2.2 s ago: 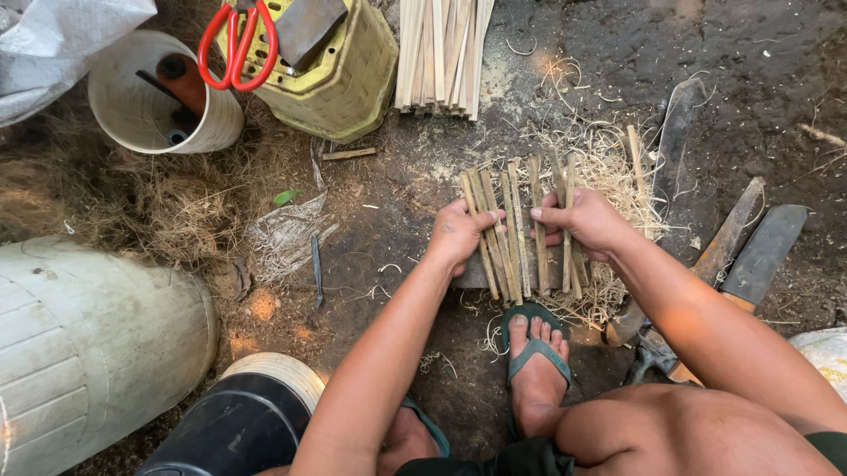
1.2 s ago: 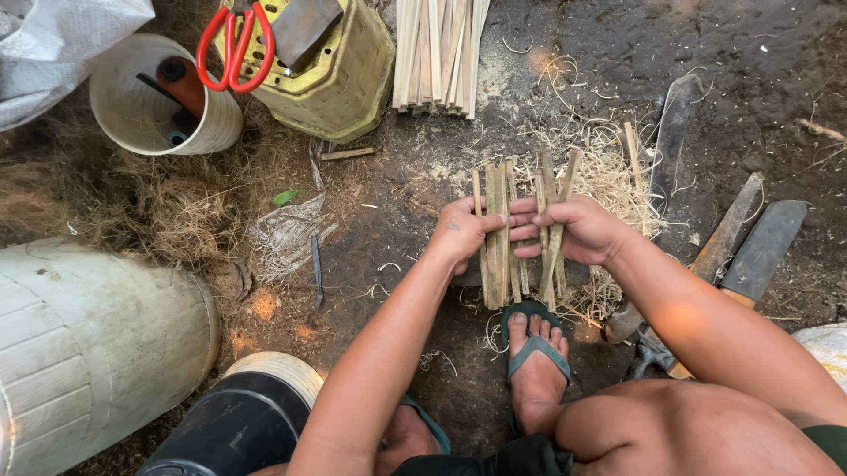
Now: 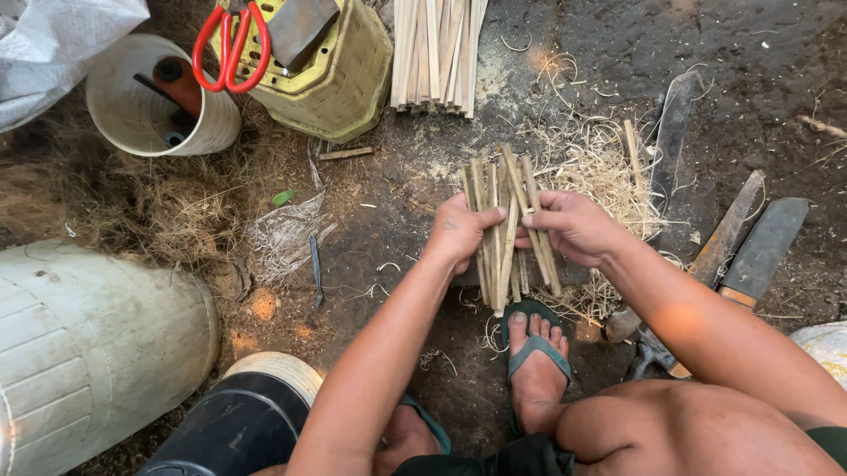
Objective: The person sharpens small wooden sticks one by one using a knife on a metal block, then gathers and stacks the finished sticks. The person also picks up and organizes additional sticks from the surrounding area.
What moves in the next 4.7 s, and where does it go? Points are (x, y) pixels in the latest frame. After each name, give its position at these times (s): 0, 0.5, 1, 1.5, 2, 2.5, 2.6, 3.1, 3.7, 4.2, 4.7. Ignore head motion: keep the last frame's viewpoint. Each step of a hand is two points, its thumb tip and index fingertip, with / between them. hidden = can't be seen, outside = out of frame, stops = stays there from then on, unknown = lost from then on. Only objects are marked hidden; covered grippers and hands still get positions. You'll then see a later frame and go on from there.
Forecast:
bundle of bamboo sticks: (504, 229) (489, 233) (484, 233) (495, 222) (496, 219) (488, 220) (485, 221) (477, 228) (474, 233) (460, 227) (460, 231)
left hand: (504, 208)/(502, 199) (489, 212)/(484, 205) (492, 211)/(490, 205) (475, 192)/(490, 195) (454, 184)/(483, 182) (461, 191)/(478, 179) (469, 208)/(472, 187) (480, 204)/(476, 195) (481, 206)/(481, 194) (465, 202)/(465, 191) (469, 204)/(469, 190)
right hand: (527, 218)/(513, 206) (545, 221)/(547, 212) (552, 201)/(560, 208) (497, 253)/(483, 243) (502, 242)/(505, 239) (493, 247)/(496, 244) (488, 250)/(492, 247) (481, 256)/(483, 253) (486, 256)/(494, 257) (543, 209)/(524, 207) (628, 163)/(613, 157)

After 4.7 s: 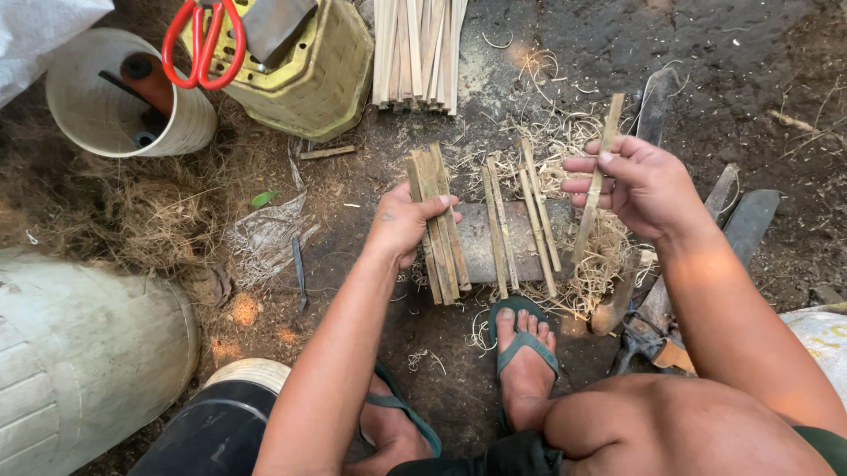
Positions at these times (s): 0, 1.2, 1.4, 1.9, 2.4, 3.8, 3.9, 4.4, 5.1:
bundle of bamboo sticks: (438, 225) (446, 224) (445, 224) (442, 223) (443, 222) (468, 231) (467, 232) (469, 234) (476, 231)
left hand: (446, 197)/(445, 183) (448, 196)/(447, 185) (450, 197)/(447, 185) (445, 197)/(444, 183) (448, 196)/(446, 182) (465, 201)/(469, 196) (467, 200)/(470, 197) (470, 200)/(471, 196) (477, 204)/(480, 196)
right hand: (604, 154)/(589, 148) (552, 213)/(545, 207) (547, 208)/(551, 209) (551, 205)/(559, 210) (554, 196)/(553, 201) (567, 198)/(544, 186) (558, 202)/(533, 189) (543, 203)/(524, 196) (522, 214)/(511, 209)

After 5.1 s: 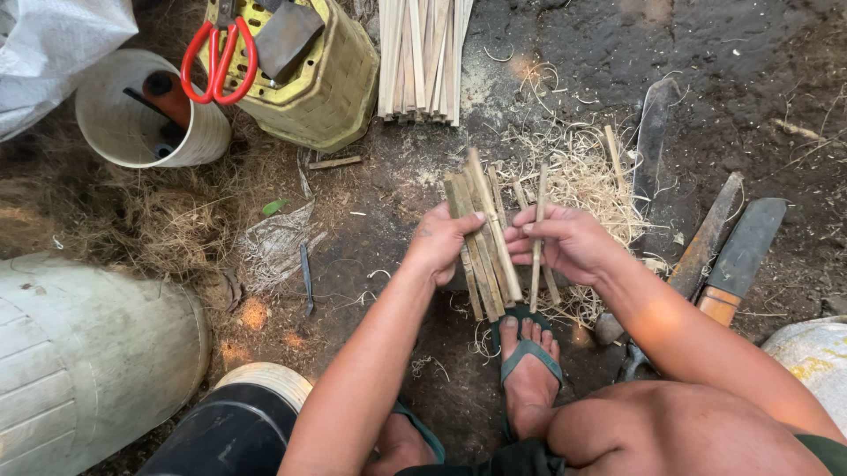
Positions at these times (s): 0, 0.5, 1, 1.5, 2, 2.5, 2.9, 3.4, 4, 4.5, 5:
bundle of bamboo sticks: (482, 241) (484, 247) (487, 243) (458, 241) (504, 248) (512, 214) (486, 186) (509, 204) (489, 184) (390, 137) (354, 209)
left hand: (482, 214)/(485, 206) (486, 221)/(490, 213) (484, 216)/(490, 208) (466, 210)/(471, 201) (490, 225)/(489, 217) (517, 184)/(515, 182) (519, 182)/(494, 161) (560, 200)/(523, 155) (508, 181)/(500, 165) (408, 142)/(389, 122) (371, 200)/(346, 187)
right hand: (526, 223)/(515, 219) (511, 224)/(502, 219) (497, 246)/(491, 226) (543, 219)/(541, 202) (517, 235)/(518, 227) (509, 228)/(502, 186) (503, 265)/(517, 167) (475, 204)/(473, 188) (535, 138)/(518, 94) (520, 107)/(522, 93) (669, 188)/(677, 179)

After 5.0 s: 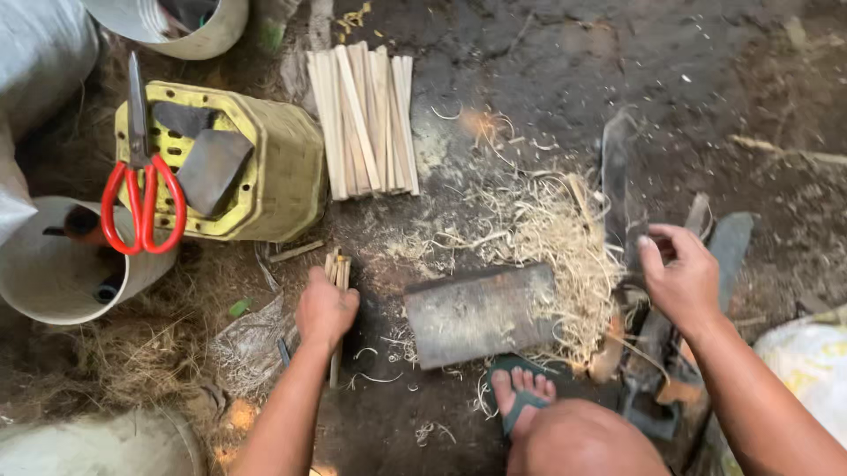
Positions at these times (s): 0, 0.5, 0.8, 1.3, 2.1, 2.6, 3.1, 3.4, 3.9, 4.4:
bundle of bamboo sticks: (336, 304) (332, 300) (340, 348) stops
long machete knife: (615, 212) (615, 212) (615, 212) (615, 212) (623, 192) (808, 223) (519, 279) (486, 291) (467, 301) (458, 312)
single bamboo stick: hidden hidden hidden hidden (374, 310) (485, 339) (537, 390) (550, 418) (557, 414) (559, 408)
left hand: (351, 293)/(324, 283) (372, 284)/(311, 254) (464, 357)/(444, 276) (480, 403)/(474, 313) (385, 339)/(363, 331) (461, 334)/(462, 331) (521, 404)/(507, 375) (540, 439)/(516, 397) (536, 451)/(513, 398) (531, 447)/(531, 423)
right hand: (645, 241)/(653, 229) (750, 363)/(766, 347) (564, 425)/(563, 382) (588, 295)/(587, 250) (631, 304)/(650, 289) (726, 397)/(744, 372) (584, 440)/(585, 433) (577, 458)/(576, 439) (573, 457)/(567, 445) (570, 454)/(566, 446)

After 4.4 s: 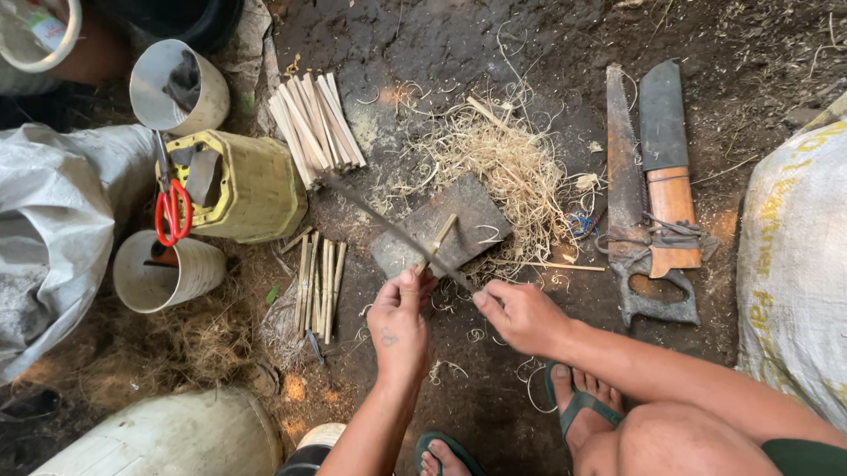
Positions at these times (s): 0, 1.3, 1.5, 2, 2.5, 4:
long machete knife: (400, 234) (426, 244) (435, 218) (403, 229) (452, 220) (458, 212)
right hand: (477, 293)/(491, 300) (490, 281)/(505, 294) (493, 271)/(511, 285) (496, 285)/(513, 296) (504, 264)/(520, 282) (508, 257)/(522, 274)

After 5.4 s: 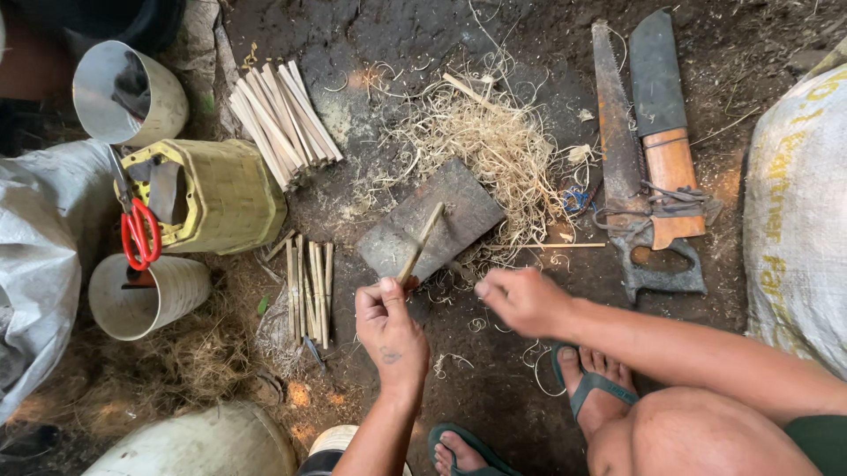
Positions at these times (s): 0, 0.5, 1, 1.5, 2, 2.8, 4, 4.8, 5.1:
long machete knife: (404, 238) (400, 227) (434, 193) (402, 238) (441, 215) (449, 214) (455, 213) (451, 232) (459, 210)
left hand: (389, 283)/(402, 295) (392, 282)/(404, 297) (391, 281)/(402, 295) (415, 290)/(419, 295) (403, 289)/(407, 289) (407, 283)/(410, 287) (406, 281)/(409, 285) (397, 278)/(403, 284) (389, 277)/(398, 284)
right hand: (484, 287)/(496, 297) (479, 281)/(493, 287) (492, 249)/(511, 265) (475, 281)/(494, 293) (493, 255)/(509, 267) (492, 253)/(508, 268) (500, 260)/(518, 274) (512, 274)/(529, 288) (514, 262)/(532, 276)

